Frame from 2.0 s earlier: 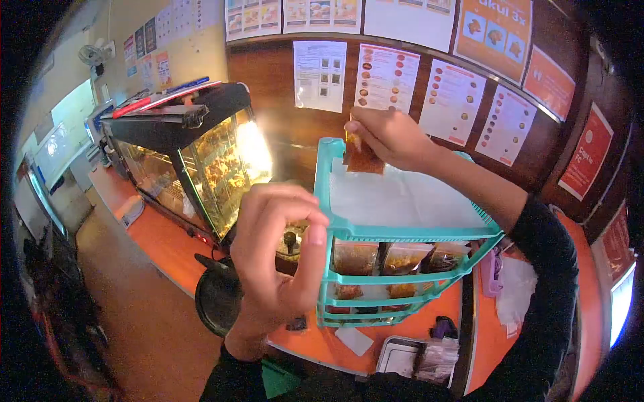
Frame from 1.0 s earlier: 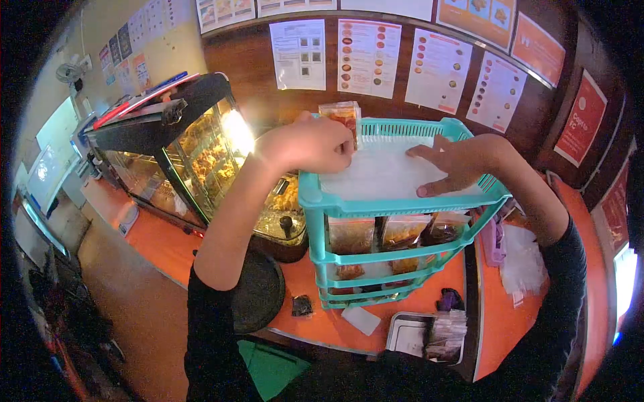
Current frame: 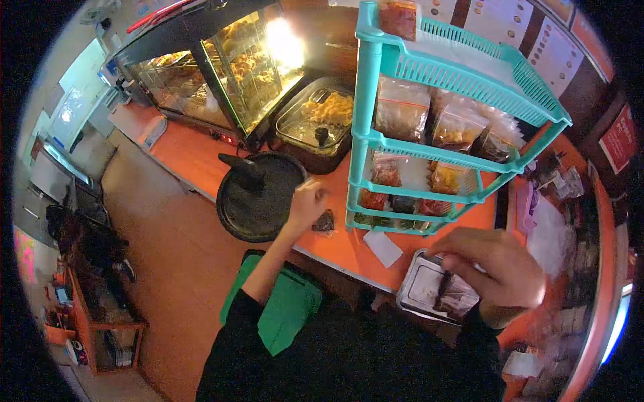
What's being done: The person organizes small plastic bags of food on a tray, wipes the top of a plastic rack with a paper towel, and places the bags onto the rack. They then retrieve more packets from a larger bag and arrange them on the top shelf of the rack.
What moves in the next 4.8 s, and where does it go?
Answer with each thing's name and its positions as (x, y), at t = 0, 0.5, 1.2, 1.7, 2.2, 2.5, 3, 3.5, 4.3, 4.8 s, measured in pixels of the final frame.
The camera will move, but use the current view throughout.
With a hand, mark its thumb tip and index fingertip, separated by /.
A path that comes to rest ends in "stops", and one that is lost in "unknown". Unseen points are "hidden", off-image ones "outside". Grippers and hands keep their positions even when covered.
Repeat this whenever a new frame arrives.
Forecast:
small clear bag of red sauce: (399, 20) (399, 20) (399, 20) (416, 2) outside (446, 11) (430, 49) (435, 30) hidden hidden
small clear bag of dark sauce: (323, 222) (329, 220) outside outside outside outside (432, 11) outside outside (416, 6)
white paper towel: (458, 55) (458, 55) (458, 55) (458, 55) (458, 55) (464, 65) (474, 48) (464, 38) (413, 56) (425, 56)
left hand: (325, 191)/(327, 191) (338, 222)/(326, 217) outside outside outside outside (440, 4)/(455, 6) outside outside (422, 5)/outside
right hand: (450, 265)/(444, 250) (462, 277)/(453, 260) (464, 16)/(452, 3) outside (520, 76)/(518, 69) (510, 81)/(516, 73) (514, 58)/(504, 17) (492, 12)/outside (432, 70)/(414, 35) (466, 55)/(454, 18)

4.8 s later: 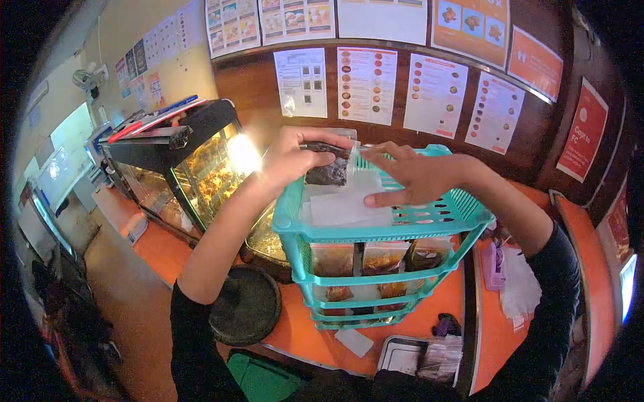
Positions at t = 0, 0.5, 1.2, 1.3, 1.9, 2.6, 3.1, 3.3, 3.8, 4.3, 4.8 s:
small clear bag of red sauce: hidden (344, 145) (325, 173) (330, 172) (326, 172) (324, 173) (318, 159) stops
small clear bag of dark sauce: (328, 163) (323, 156) (337, 150) (361, 144) (358, 155) stops
small teal plastic rack: hidden hidden hidden hidden hidden hidden (410, 203) (410, 203) (403, 196) (430, 213) (461, 228)
left hand: (333, 160)/(348, 144) (323, 157)/(334, 134) (337, 154)/(349, 127) (369, 151)/(376, 96) (360, 154)/(364, 131) (360, 160)/(361, 130) (276, 154)/(290, 152) (273, 212)/(287, 205) (242, 217)/(258, 200) (237, 216)/(250, 206) (220, 217)/(241, 203)
right hand: (371, 207)/(370, 153) (398, 183)/(384, 160) (351, 145)/(360, 133) (369, 142)/(377, 138) (375, 168)/(394, 175) (422, 159)/(438, 169) (518, 201)/(512, 204) (482, 224)/(476, 225) (405, 215)/(410, 207) (446, 234)/(447, 228) (479, 250)/(485, 245)

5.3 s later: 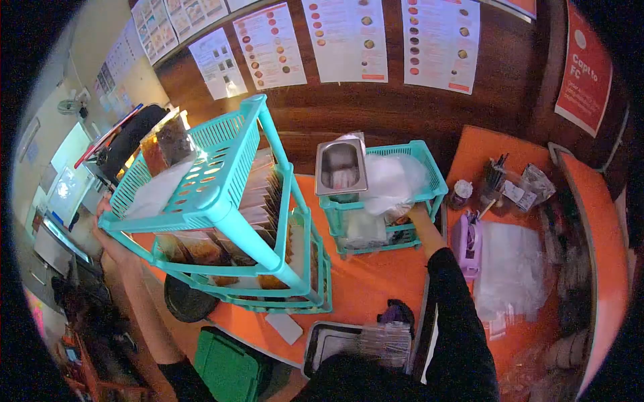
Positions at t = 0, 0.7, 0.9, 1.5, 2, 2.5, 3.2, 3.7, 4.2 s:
white paper towel: (158, 191) (158, 191) (158, 191) (158, 191) (158, 191) (158, 191) (162, 189) (166, 188) (170, 183)
bunch of orange-green sauce sachets: (399, 214) (399, 213) (400, 212) (397, 218) (379, 257) (128, 127) (152, 194) stops
left hand: (95, 216)/(106, 203) (96, 216)/(108, 203) (95, 218)/(108, 203) (93, 219)/(109, 207) (92, 220)/(109, 210) (91, 222)/(109, 210) (146, 208)/(157, 199) (147, 215)/(141, 192) (150, 203)/(149, 184)
right hand: (393, 197)/(400, 178) (389, 201)/(395, 183) (391, 205)/(396, 188) (393, 219)/(388, 213) (383, 263)/(375, 258) (134, 116)/(141, 96) (188, 144)/(199, 127) (150, 143)/(152, 113) (183, 149)/(190, 122)

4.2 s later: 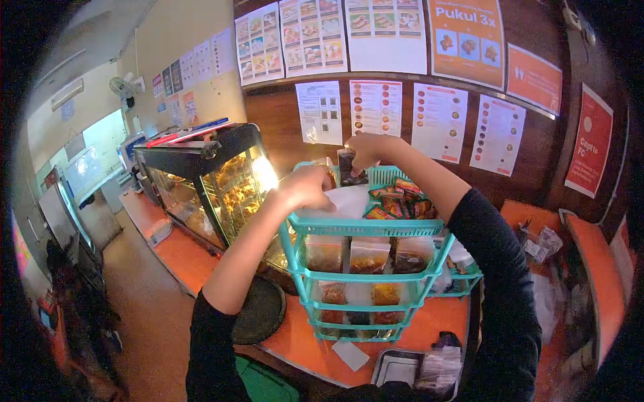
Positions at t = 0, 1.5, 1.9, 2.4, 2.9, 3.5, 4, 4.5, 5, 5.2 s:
small clear bag of dark sauce: (350, 166) (329, 203) (357, 161) (357, 166) (352, 173) (334, 181) (298, 196) (296, 200) (303, 201) (303, 201)
white paper towel: (345, 202) (241, 130) (275, 117) (283, 128) (319, 131) (328, 126) (317, 127) (257, 133) (276, 140) (279, 145)
left hand: (334, 213)/(324, 196) (230, 136)/(229, 135) (263, 123)/(250, 108) (271, 139)/(278, 129) (324, 197)/(325, 131) (322, 175)/(336, 131) (314, 164)/(322, 133) (273, 140)/(258, 129) (294, 184)/(282, 134) (298, 187)/(286, 140)
right hand: (360, 179)/(356, 160) (333, 213)/(352, 195) (360, 169)/(353, 145) (353, 173)/(364, 167) (356, 180)/(361, 157) (343, 183)/(346, 164) (308, 195)/(295, 188) (299, 194)/(307, 173) (318, 171)/(329, 156) (319, 178)/(332, 168)

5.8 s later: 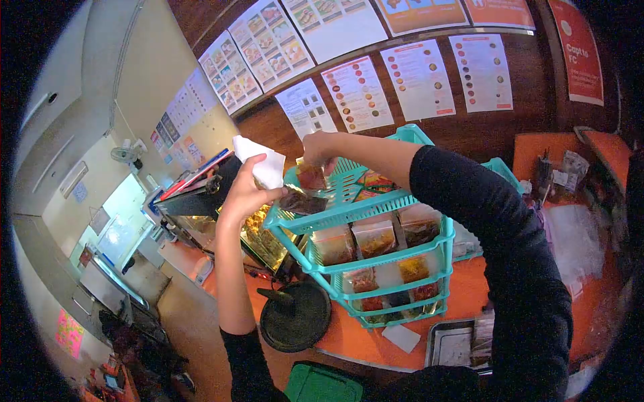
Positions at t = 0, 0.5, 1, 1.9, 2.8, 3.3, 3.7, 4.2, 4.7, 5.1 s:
white paper towel: (262, 162) (266, 163) (264, 164) (211, 276) (370, 374) (362, 385) hidden hidden hidden hidden
green trash bin lid: (322, 384) (322, 384) (322, 384) (322, 384) (322, 384) (295, 401) outside (327, 382) (326, 387) (325, 390)
left hand: (286, 195)/(265, 159) (293, 201)/(268, 161) (281, 197)/(265, 160) (216, 302)/(213, 288) (349, 376)/(368, 372) (344, 399)/(340, 396) outside (373, 388)/(371, 385) (397, 377)/(394, 375) (384, 396)/(381, 397)
right hand: (303, 166)/(315, 168) (305, 157)/(311, 137) (295, 225)/(298, 213) (293, 209)/(310, 180) (367, 369)/(370, 372) (353, 380)/(356, 382) (329, 394)/(331, 395) (429, 368)/(433, 375) (609, 268)/(606, 267) (602, 215)/(603, 213)

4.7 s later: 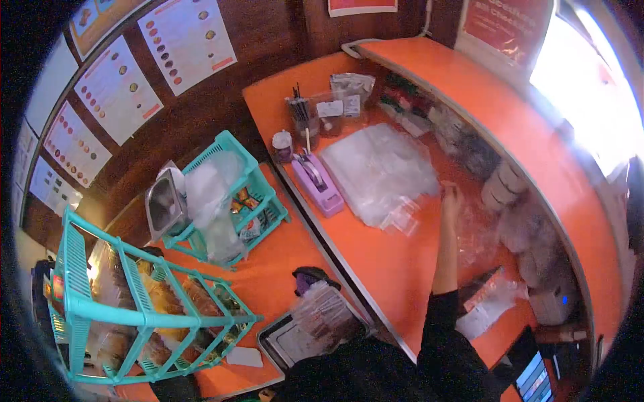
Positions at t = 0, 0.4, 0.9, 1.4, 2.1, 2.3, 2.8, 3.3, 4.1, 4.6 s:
green sauce packet pouch: hidden hidden hidden hidden (445, 200) (416, 246) (359, 352) (245, 367) outside outside
left hand: (278, 387)/(275, 387) (291, 400)/(290, 401) (295, 399)/(291, 400) (280, 384)/(278, 383) (254, 363)/(254, 359) (278, 346)/(281, 344) (354, 357)/(343, 323) (259, 373)/(248, 363) outside outside
right hand: (447, 183)/(443, 182) (413, 123)/(415, 121) (416, 114)/(417, 109) (421, 121)/(423, 114) (443, 211)/(455, 205) (415, 250)/(425, 245) (368, 346)/(370, 327) (240, 369)/(243, 357) outside/(234, 401) outside

